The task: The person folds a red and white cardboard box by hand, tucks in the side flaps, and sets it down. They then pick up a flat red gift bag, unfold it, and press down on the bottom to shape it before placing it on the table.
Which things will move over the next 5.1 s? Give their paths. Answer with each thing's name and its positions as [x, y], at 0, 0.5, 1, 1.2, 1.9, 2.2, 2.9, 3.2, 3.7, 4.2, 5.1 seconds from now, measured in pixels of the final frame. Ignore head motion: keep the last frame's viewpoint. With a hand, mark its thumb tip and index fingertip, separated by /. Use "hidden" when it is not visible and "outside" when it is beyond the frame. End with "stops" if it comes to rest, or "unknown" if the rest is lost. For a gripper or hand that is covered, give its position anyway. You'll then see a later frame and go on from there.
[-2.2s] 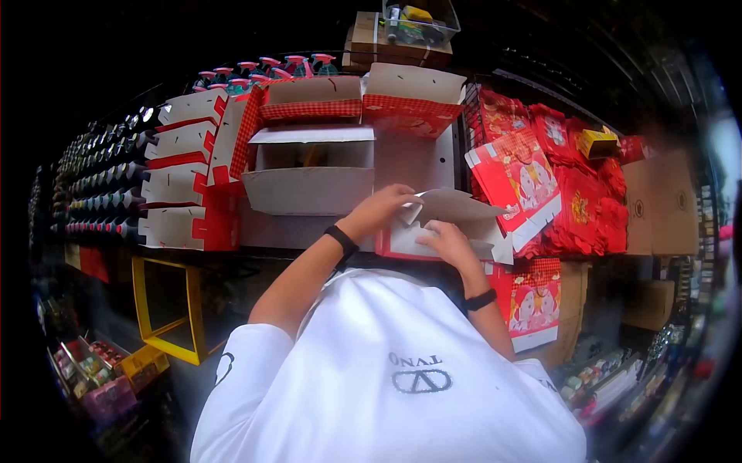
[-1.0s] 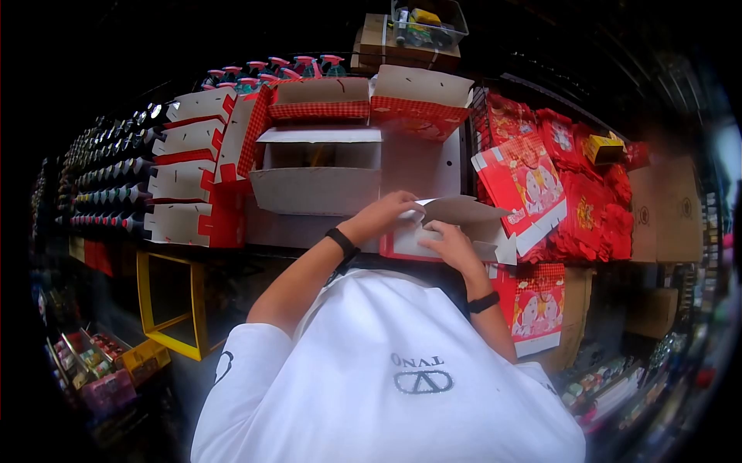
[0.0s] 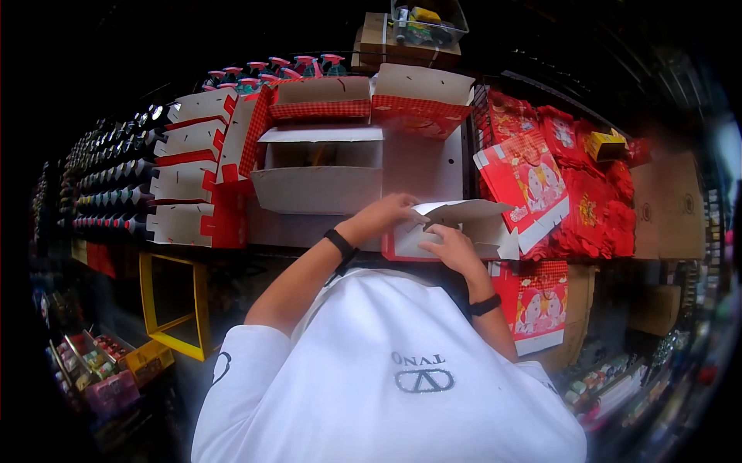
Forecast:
left hand: [407, 223]/[424, 220] [416, 222]/[424, 209] [419, 225]/[423, 209] [417, 224]/[421, 206] [419, 221]/[422, 208] [430, 224]/[434, 208] [413, 238]/[434, 208] [417, 236]/[432, 210] [417, 235]/[433, 212] [415, 241]/[427, 210] [416, 245]/[420, 204]
right hand: [422, 245]/[428, 233] [422, 235]/[427, 237] [420, 233]/[427, 236] [421, 230]/[439, 235] [429, 233]/[444, 229] [428, 232]/[441, 225] [424, 231]/[436, 220] [425, 232]/[438, 221] [437, 250]/[449, 229] [425, 250]/[432, 219] [437, 253]/[451, 224]

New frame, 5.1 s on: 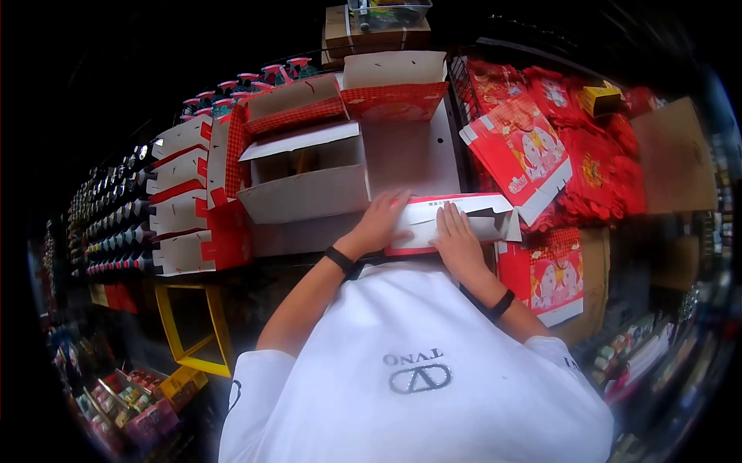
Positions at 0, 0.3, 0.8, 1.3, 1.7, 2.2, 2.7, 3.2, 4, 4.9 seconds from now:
red and white cardboard gift box: [448, 225] [449, 221] [455, 221] [456, 221] [454, 221] [454, 221] [457, 220] [460, 219] stops
left hand: [409, 236]/[406, 193] [420, 238]/[425, 198] [433, 231]/[443, 205] [444, 222]/[449, 195] [444, 222]/[453, 204] [438, 223]/[457, 216] [446, 234]/[460, 218] [452, 234]/[467, 215] [458, 222]/[467, 197] [477, 223]/[483, 195]
right hand: [432, 242]/[441, 210] [434, 240]/[439, 211] [467, 233]/[481, 213] [464, 231]/[479, 212] [460, 238]/[475, 221] [462, 229]/[479, 216] [466, 233]/[480, 216] [464, 249]/[480, 221] [471, 247]/[481, 224] [476, 254]/[481, 234]

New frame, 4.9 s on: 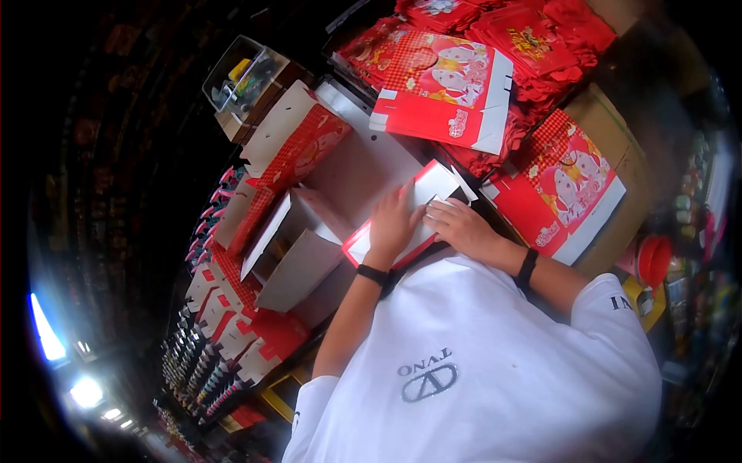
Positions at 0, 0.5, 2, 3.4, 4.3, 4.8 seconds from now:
left hand: [422, 209]/[409, 179] [423, 217]/[420, 186] [439, 198]/[430, 175] [421, 191]/[425, 179] [434, 210]/[425, 195] [433, 214]/[429, 199]
right hand: [440, 238]/[427, 219] [463, 194]/[466, 176] [448, 192]/[444, 167] [442, 199]/[439, 175] [444, 204]/[435, 167] [444, 194]/[438, 163]

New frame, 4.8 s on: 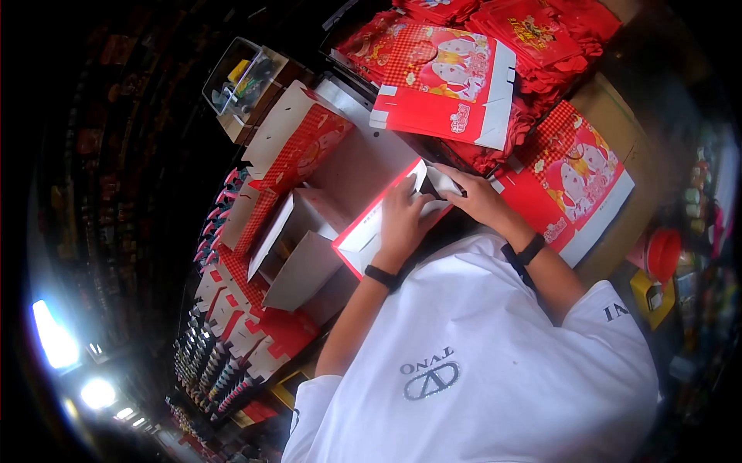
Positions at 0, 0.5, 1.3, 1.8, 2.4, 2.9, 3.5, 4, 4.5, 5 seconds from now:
left hand: [434, 214]/[429, 199] [434, 212]/[418, 185] [437, 213]/[424, 177] [435, 214]/[425, 185] [434, 215]/[431, 198] [431, 211]/[430, 200] [434, 212]/[431, 202] [424, 206]/[408, 177] [408, 206]/[391, 177] [394, 218]/[372, 194]
right hand: [444, 194]/[437, 162] [443, 196]/[435, 170] [429, 191]/[436, 179] [431, 193]/[439, 182] [435, 196]/[437, 180] [436, 195]/[438, 177] [431, 195]/[444, 186] [433, 187]/[433, 175] [406, 201]/[409, 172] [399, 213]/[396, 190]

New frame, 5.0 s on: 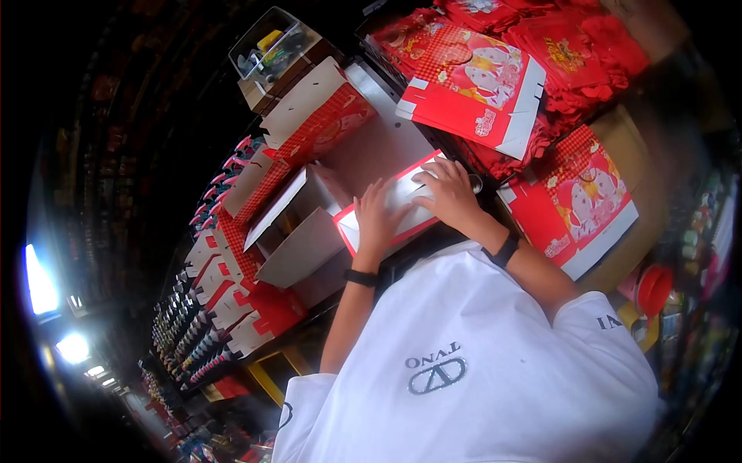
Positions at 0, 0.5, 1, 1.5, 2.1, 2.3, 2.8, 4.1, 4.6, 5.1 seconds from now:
red and white cardboard gift box: [398, 205] [396, 206] [398, 207] [399, 207] [409, 206] [409, 208] [410, 208] [411, 207] [412, 209] [408, 214]
left hand: [409, 207]/[391, 179] [408, 205]/[391, 178] [407, 197]/[388, 178] [408, 194]/[388, 178] [423, 200]/[409, 173] [434, 198]/[419, 169] [438, 195]/[427, 166] unknown
right hand: [417, 202]/[417, 179] [414, 198]/[412, 165] [421, 194]/[414, 165] [421, 193]/[416, 161] [452, 182]/[456, 163] [452, 184]/[456, 166] [452, 184]/[457, 164] [449, 182]/[453, 155] [454, 186]/[443, 155] [455, 185]/[443, 160]

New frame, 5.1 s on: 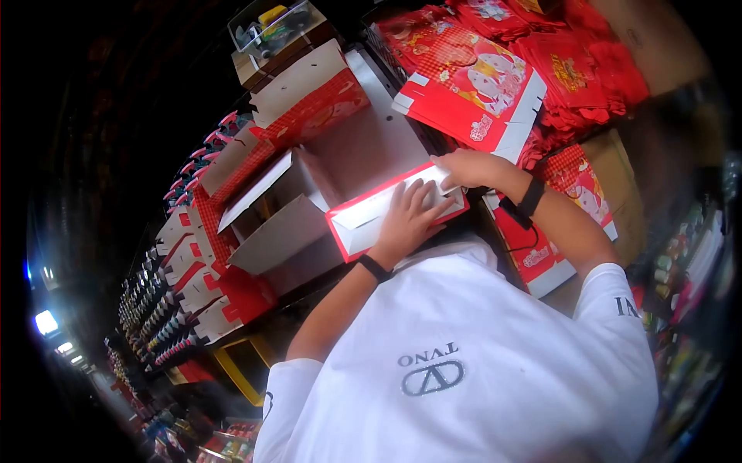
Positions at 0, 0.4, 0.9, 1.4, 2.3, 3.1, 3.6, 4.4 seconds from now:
red and white cardboard gift box: [397, 211] [396, 209] [397, 209] [402, 206] [397, 204] [402, 198] [401, 196] [413, 204]
left hand: [439, 226]/[454, 198] [437, 225]/[451, 200] [439, 226]/[450, 201] [441, 224]/[453, 199] [424, 189]/[429, 171] [425, 180]/[440, 166] [425, 184]/[441, 172] [428, 189]/[456, 169]
right hand: [447, 187]/[437, 160] [447, 186]/[442, 169] [447, 187]/[446, 161] [446, 180]/[442, 172] [446, 190]/[449, 169] [449, 189]/[440, 177] [434, 191]/[430, 176] [444, 194]/[439, 179]

